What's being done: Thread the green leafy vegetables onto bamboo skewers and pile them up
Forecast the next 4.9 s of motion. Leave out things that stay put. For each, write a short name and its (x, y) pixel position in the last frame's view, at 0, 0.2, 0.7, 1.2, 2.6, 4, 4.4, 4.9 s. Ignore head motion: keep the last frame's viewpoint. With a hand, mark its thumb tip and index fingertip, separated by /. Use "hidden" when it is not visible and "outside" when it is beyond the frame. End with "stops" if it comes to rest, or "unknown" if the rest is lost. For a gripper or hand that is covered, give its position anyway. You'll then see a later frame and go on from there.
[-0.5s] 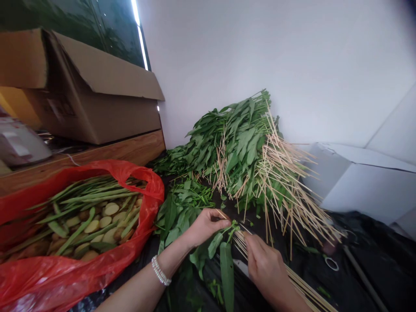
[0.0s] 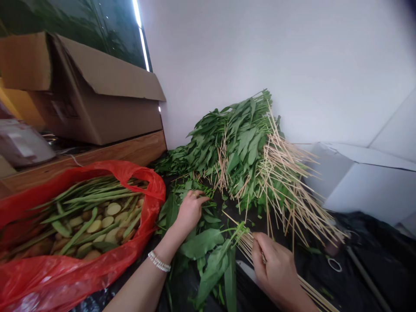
leafy green sprig: hidden (200, 206) (203, 214) (210, 219) (210, 220) (211, 223) (217, 236) hidden
left hand: (202, 202)/(212, 200) (204, 201)/(210, 202) (213, 198)/(212, 194) (221, 209)/(221, 202) (223, 209)/(223, 205) (223, 212)/(224, 210) (232, 225)/(237, 223) (207, 197)/(210, 194)
right hand: (256, 244)/(250, 241) (255, 244)/(249, 241) (256, 243)/(249, 240) (256, 242)/(247, 235) (256, 242)/(248, 234) (254, 242)/(245, 234) (252, 242)/(243, 234) (266, 244)/(260, 243)

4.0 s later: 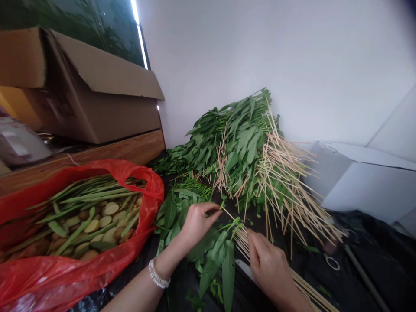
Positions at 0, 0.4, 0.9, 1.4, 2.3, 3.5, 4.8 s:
bamboo skewer with leafy greens: (228, 237) (229, 238) (237, 241) (230, 240) (228, 238) (227, 239) hidden
leafy green sprig: (209, 223) (215, 235) hidden hidden hidden hidden hidden
leafy green sprig: hidden hidden (200, 205) (207, 209) (210, 216) (211, 219) hidden
left hand: (222, 211)/(223, 209) (231, 224)/(235, 223) (205, 196)/(209, 194) (211, 205)/(215, 201) (220, 206)/(220, 205) (219, 212)/(221, 212) (215, 207)/(213, 217)
right hand: (252, 241)/(244, 233) (251, 241)/(242, 233) (264, 243)/(258, 242) (255, 243)/(251, 242) (253, 241)/(245, 232) (252, 242)/(244, 233) unknown

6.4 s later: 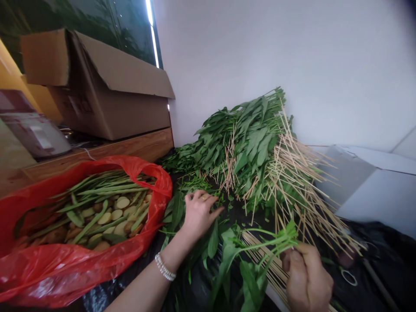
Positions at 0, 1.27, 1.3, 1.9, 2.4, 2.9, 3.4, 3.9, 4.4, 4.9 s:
bamboo skewer with leafy greens: (265, 251) (256, 249) (256, 249) (256, 250) (251, 246) (232, 243) stops
leafy green sprig: hidden hidden hidden (218, 222) (222, 224) (220, 215) stops
left hand: (221, 207)/(218, 200) (216, 215)/(224, 209) (216, 214)/(224, 207) (224, 218)/(227, 215) (227, 216)/(230, 215) (229, 205)/(231, 203) (230, 210)/(229, 205) stops
right hand: (294, 250)/(285, 247) (287, 253)/(278, 248) (287, 253)/(277, 248) (287, 253)/(277, 248) (282, 251)/(274, 244) (264, 247)/(256, 236) (264, 247)/(255, 235) (263, 248)/(253, 235) stops

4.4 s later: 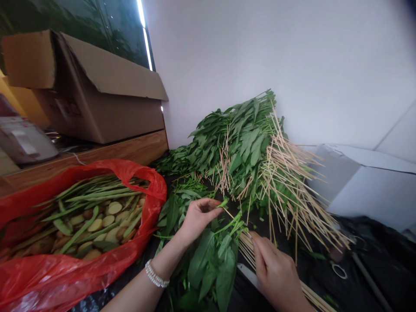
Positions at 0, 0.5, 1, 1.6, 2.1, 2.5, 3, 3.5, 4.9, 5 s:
bamboo skewer with leafy greens: (226, 243) (226, 243) (225, 243) (226, 245) (228, 247) (220, 267) (217, 264) (223, 244) stops
leafy green sprig: hidden hidden hidden hidden hidden hidden (212, 227) (208, 218) (212, 224) (212, 224)
left hand: (224, 210)/(222, 207) (223, 210)/(222, 208) (223, 211)/(224, 209) (228, 220)/(230, 219) (220, 207)/(230, 215) (224, 215)/(228, 212) (220, 224)/(223, 224) (216, 202)/(217, 199) (223, 210)/(224, 206) (223, 210)/(223, 207)
right hand: (257, 247)/(248, 235) (256, 248)/(247, 237) (254, 248)/(245, 237) (254, 249)/(243, 238) (260, 254)/(254, 255) (252, 269)/(250, 283) (246, 269)/(242, 283) (255, 249)/(247, 240) stops

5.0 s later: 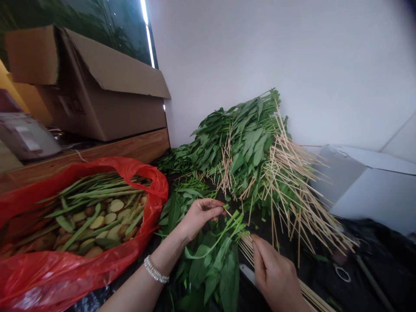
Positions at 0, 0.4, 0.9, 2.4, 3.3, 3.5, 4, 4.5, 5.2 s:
bamboo skewer with leafy greens: (225, 243) (225, 243) (225, 243) (221, 257) (222, 245) stops
leafy green sprig: hidden hidden hidden (201, 225) (206, 217) (209, 220) (211, 222) stops
left hand: (225, 210)/(225, 206) (226, 210)/(224, 208) (225, 207)/(225, 209) (208, 217)/(203, 216) (215, 199)/(215, 197) (219, 205)/(221, 203) (222, 211)/(222, 207) stops
right hand: (257, 250)/(249, 239) (257, 250)/(248, 239) (256, 252)/(245, 240) (252, 267)/(249, 278) (253, 252)/(246, 250) (256, 249)/(247, 241) (256, 249)/(247, 240) (257, 249)/(246, 241) (254, 250)/(244, 243)

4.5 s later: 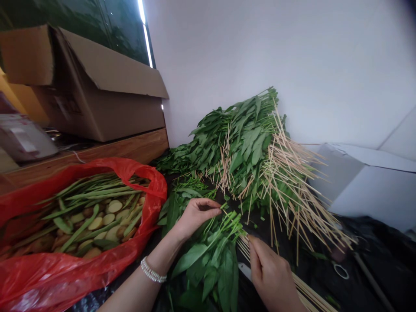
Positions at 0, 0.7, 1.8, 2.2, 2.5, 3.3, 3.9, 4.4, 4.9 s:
bamboo skewer with leafy greens: (221, 242) (220, 242) (220, 242) (220, 240) (220, 240) (220, 240) (220, 241) (219, 242) (214, 258)
leafy green sprig: hidden hidden (207, 218) (210, 219) (209, 224) (209, 225) (210, 229) (208, 229) hidden
left hand: (222, 211)/(221, 208) (222, 209)/(220, 208) (217, 206)/(217, 199) (218, 204)/(220, 203) (220, 207)/(221, 205) (221, 209)/(222, 207) (224, 214)/(223, 212) (219, 206)/(221, 209) (207, 204)/(212, 201)
right hand: (255, 248)/(245, 240) (253, 249)/(243, 242) (253, 250)/(245, 241) (254, 247)/(245, 238) (254, 248)/(245, 238) (255, 248)/(244, 239) (255, 249)/(243, 239) (252, 251)/(242, 247) (246, 267)/(240, 274)

